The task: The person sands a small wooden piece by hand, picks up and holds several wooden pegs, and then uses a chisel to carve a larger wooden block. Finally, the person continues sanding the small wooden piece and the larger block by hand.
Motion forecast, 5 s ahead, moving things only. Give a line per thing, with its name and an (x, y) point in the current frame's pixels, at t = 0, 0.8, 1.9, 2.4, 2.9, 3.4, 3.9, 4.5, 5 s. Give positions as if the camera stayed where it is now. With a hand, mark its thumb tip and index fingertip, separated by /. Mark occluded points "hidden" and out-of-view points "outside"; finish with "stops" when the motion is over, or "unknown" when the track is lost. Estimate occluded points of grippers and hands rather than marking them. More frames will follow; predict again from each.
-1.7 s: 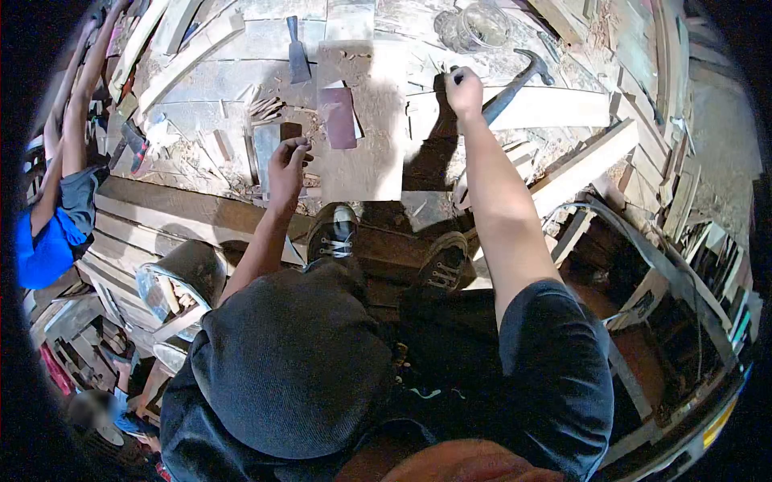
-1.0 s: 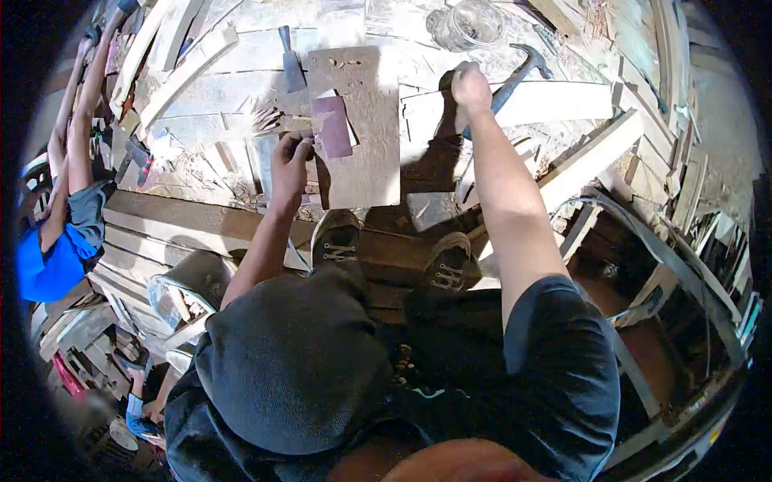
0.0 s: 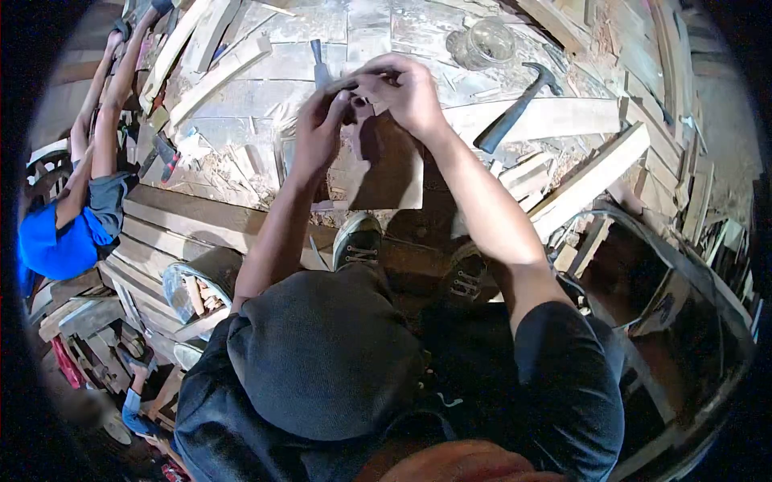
small wooden peg: (358, 87) (275, 121) (340, 138) (342, 140) (344, 130) (343, 131) (339, 121) stops
left hand: (347, 95)/(356, 87) (283, 123)/(285, 123) (339, 147)/(334, 140) (341, 149)/(338, 147) (341, 141)/(338, 136) (338, 142)/(336, 140) (338, 129)/(333, 127) (338, 128)/(334, 131) (333, 125)/(329, 120)
right hand: (362, 81)/(362, 73) (365, 107)/(348, 93) (360, 151)/(360, 122) stops

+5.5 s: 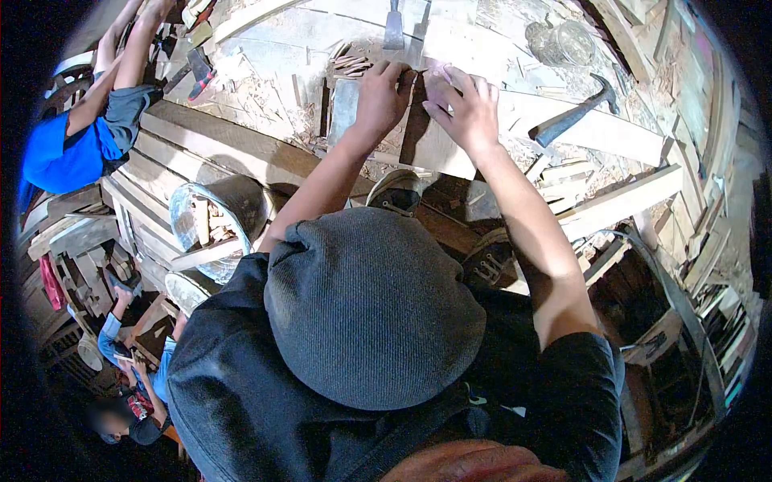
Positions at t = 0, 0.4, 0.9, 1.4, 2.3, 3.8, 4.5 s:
left hand: (411, 75)/(408, 72) (412, 76)/(411, 72) (414, 75)/(414, 67) (414, 74)/(408, 74) (414, 69)/(412, 64) (417, 72)/(408, 75) (419, 56)/(402, 52)
right hand: (430, 106)/(440, 83) (432, 106)/(438, 81) (435, 107)/(438, 79) (431, 102)/(438, 79) (432, 99)/(434, 78) (433, 99)/(434, 74) (596, 174)/(591, 151)

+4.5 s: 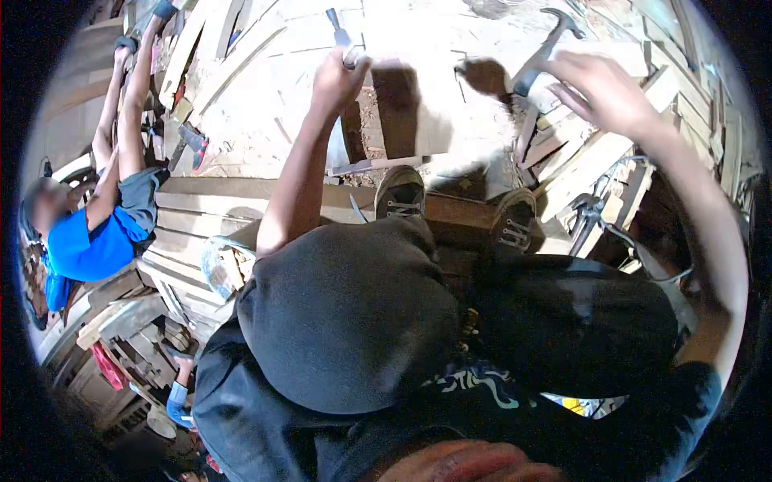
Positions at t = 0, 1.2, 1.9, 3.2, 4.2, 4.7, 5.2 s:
reddish sandpaper sheet: hidden (410, 27) (397, 39) (377, 18) hidden hidden hidden
left hand: (363, 58)/(349, 61) (403, 13)/(392, 9) (380, 31)/(374, 30) (358, 5)/(345, 10) unknown
right hand: (560, 87)/(543, 66) (554, 247)/(549, 246) (656, 381)/(650, 369) (609, 240)/(599, 232) unknown

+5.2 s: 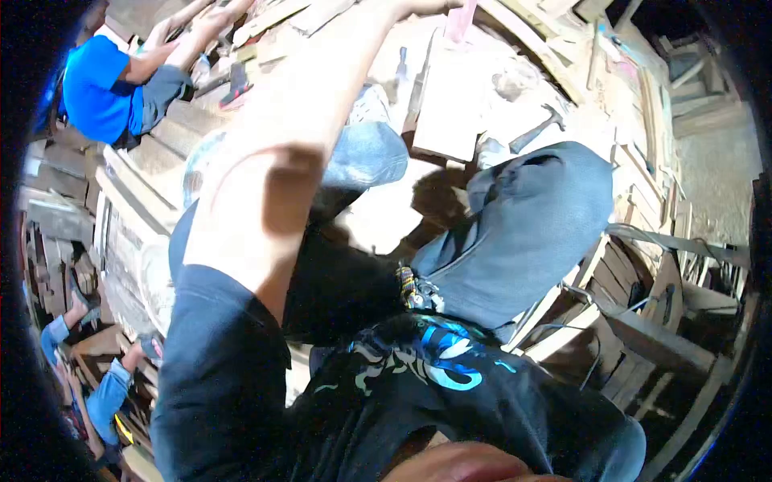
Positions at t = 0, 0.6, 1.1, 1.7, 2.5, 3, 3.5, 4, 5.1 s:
reddish sandpaper sheet: hidden (454, 86) (450, 104) (452, 109) (451, 116) (452, 114) (450, 120) (453, 114) (454, 114)

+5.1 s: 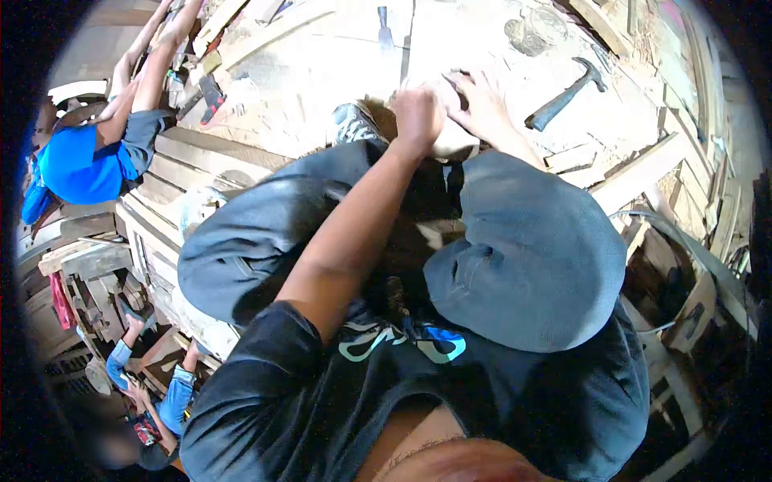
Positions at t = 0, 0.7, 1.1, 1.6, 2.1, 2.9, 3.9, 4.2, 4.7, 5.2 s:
small wooden peg: hidden hidden hidden hidden (428, 52) (436, 52) (434, 77) (439, 71) (440, 72) (444, 67)
bunch of wooden pegs: hidden hidden hidden hidden hidden hidden (522, 63) (527, 72) (486, 62) (487, 50)
left hand: (435, 102)/(434, 101) (437, 95)/(435, 92) (437, 100)/(435, 94) (423, 95)/(421, 93) (421, 55)/(425, 48) (429, 61)/(426, 56) (425, 83)/(429, 86) (431, 76)/(434, 80) (431, 78)/(435, 82) (437, 72)/(441, 78)
right hand: (449, 108)/(448, 76) (449, 107)/(446, 74) (449, 106)/(447, 73) (447, 101)/(447, 71) (442, 53)/(436, 47) (448, 49)/(445, 44) (517, 64)/(522, 63) (531, 64)/(529, 58) (485, 72)/(480, 66) (487, 55)/(486, 49)

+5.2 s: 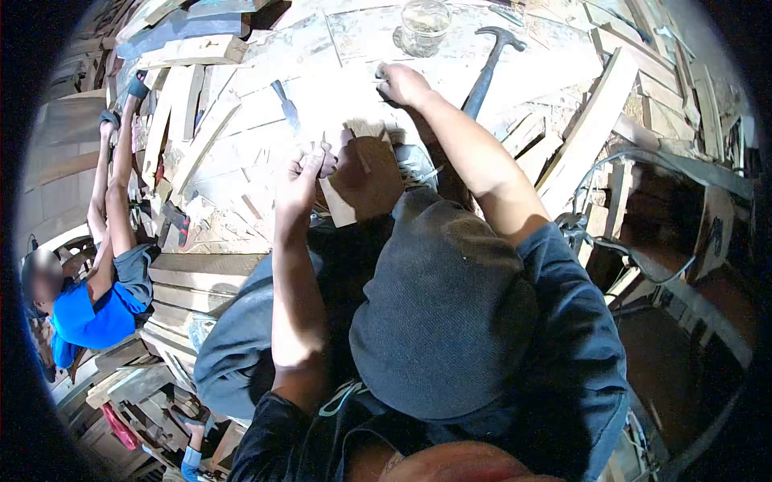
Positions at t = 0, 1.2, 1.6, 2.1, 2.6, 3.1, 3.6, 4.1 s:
small wooden peg: (323, 139) (317, 137) (314, 137) (310, 139) (302, 138) (292, 134) hidden hidden
bunch of wooden pegs: (381, 77) (389, 73) (428, 64) (409, 88) (368, 56) (372, 46) outside hidden
left hand: (318, 148)/(327, 150) (313, 149)/(323, 149) (311, 147)/(320, 148) (307, 147)/(317, 145) (305, 147)/(315, 151) (295, 144)/(306, 145) (288, 148)/(299, 144) (319, 156)/(323, 160)
right hand: (383, 82)/(380, 76) (388, 77)/(391, 68) (427, 75)/(426, 68) (404, 73)/(393, 69) (373, 63)/(370, 57) (370, 51)/(371, 41) outside (313, 0)/outside

